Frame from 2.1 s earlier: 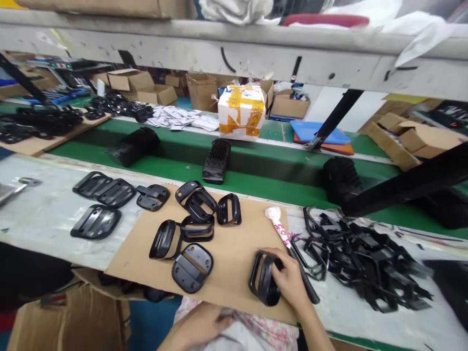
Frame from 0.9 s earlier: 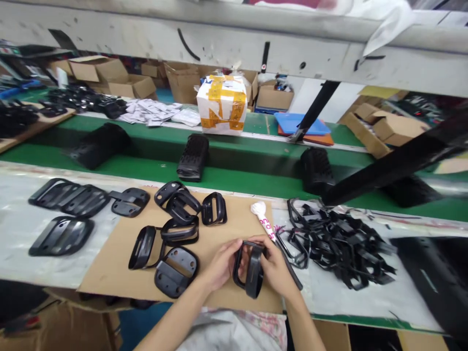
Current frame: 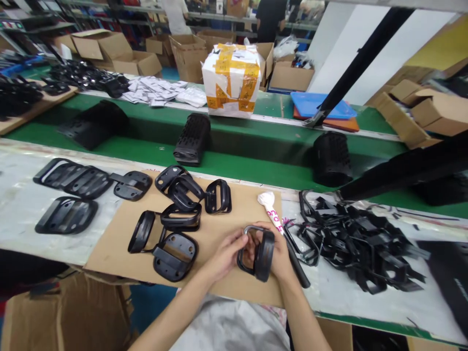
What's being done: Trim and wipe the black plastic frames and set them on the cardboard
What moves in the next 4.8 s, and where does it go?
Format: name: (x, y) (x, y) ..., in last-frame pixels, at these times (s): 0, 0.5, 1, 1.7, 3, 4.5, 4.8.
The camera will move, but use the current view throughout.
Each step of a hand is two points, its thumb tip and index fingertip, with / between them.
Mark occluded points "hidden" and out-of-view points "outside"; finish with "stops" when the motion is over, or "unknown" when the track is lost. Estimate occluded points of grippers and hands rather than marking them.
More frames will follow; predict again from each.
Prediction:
black plastic handle frame: (257, 253) (260, 246) (261, 247) (264, 247) (261, 243) (257, 255) (261, 258)
left hand: (249, 236)/(250, 243) (256, 253)/(251, 254) (253, 249)/(252, 250) (255, 255)/(252, 254) (247, 245)/(246, 245) (233, 248)/(238, 265) (239, 252)/(240, 268)
right hand: (255, 232)/(252, 227) (261, 227)/(260, 222) (262, 228)/(263, 223) (263, 226)/(262, 223) (262, 225)/(262, 220) (252, 229)/(252, 226) (255, 230)/(256, 227)

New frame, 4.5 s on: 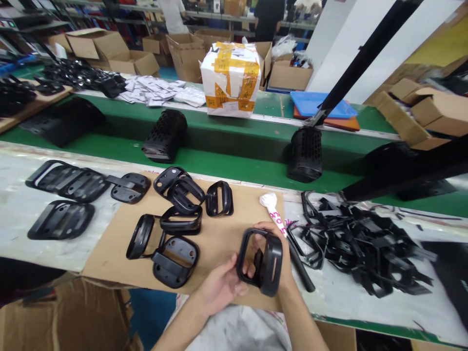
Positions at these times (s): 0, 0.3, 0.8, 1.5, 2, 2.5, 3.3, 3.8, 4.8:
black plastic handle frame: (261, 260) (266, 263) (260, 274) (250, 269) (250, 269) (256, 275) (269, 260) (259, 254) (255, 236)
left hand: (236, 253)/(242, 270) (242, 257)/(244, 273) (247, 258)/(251, 259) (247, 242)/(250, 245) (239, 239)/(240, 252) (239, 244)/(241, 257) (243, 254)/(249, 264) (239, 249)/(240, 262) (242, 224)/(245, 227)
right hand: (255, 233)/(255, 229) (259, 234)/(259, 230) (252, 250)/(250, 242) (255, 247)/(248, 240) (249, 245)/(244, 240) (251, 251)/(247, 244) (261, 234)/(259, 230) (259, 231)/(258, 227) (284, 261)/(281, 245)

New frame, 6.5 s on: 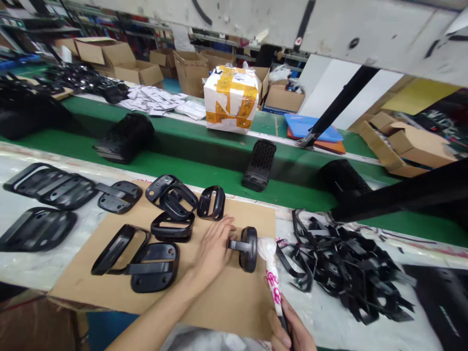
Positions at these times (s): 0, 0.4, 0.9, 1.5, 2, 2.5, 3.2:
black plastic handle frame: (246, 249) (246, 248) (246, 248) (247, 250) (248, 249) (242, 255) (239, 268)
hammer with white wrapped head: (275, 291) (270, 296) (268, 290) (263, 298) (286, 291) (280, 291) (270, 290)
left hand: (228, 239)/(237, 232) (229, 238)/(237, 233) (225, 245)/(237, 234) (224, 243)/(237, 234) (225, 243)/(237, 234) (230, 242)/(240, 237) (249, 249)/(251, 252)
right hand: (282, 300)/(266, 298) (273, 307)/(264, 290) (272, 303)/(265, 283) (264, 303)/(262, 285) (272, 307)/(270, 283) unknown

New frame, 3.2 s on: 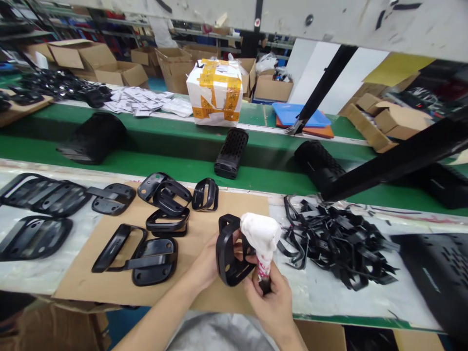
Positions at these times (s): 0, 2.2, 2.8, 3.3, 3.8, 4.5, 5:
black plastic handle frame: (233, 251) (247, 227) (246, 227) (232, 216) (245, 213) (248, 218) (257, 211)
hammer with white wrapped head: (263, 268) hidden (263, 261) (265, 248) stops
left hand: (240, 233)/(244, 236) (227, 228)/(238, 212) (226, 227)/(238, 215) (232, 211)/(233, 210) (228, 201)/(236, 213) (234, 204)/(236, 221) (238, 216)/(242, 217)

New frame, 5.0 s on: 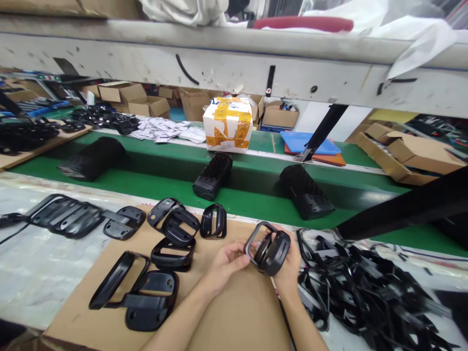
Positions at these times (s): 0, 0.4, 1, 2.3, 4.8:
black plastic handle frame: (268, 249) (242, 256) (247, 272) (245, 272) outside
left hand: (247, 254)/(251, 254) (227, 233)/(228, 245) (242, 242)/(242, 257) (240, 242)/(240, 254) (9, 231)/(14, 226)

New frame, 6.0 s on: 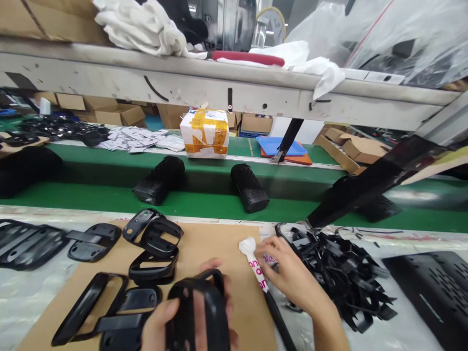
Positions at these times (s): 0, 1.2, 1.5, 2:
black plastic handle frame: (197, 312) (218, 258) (221, 250) (228, 259)
thin black plastic trim ring: hidden (282, 265) (268, 251) (239, 257)
right hand: (264, 260)/(252, 255) (277, 246)/(273, 245) (261, 229)/(264, 226) (239, 237)/(239, 237)

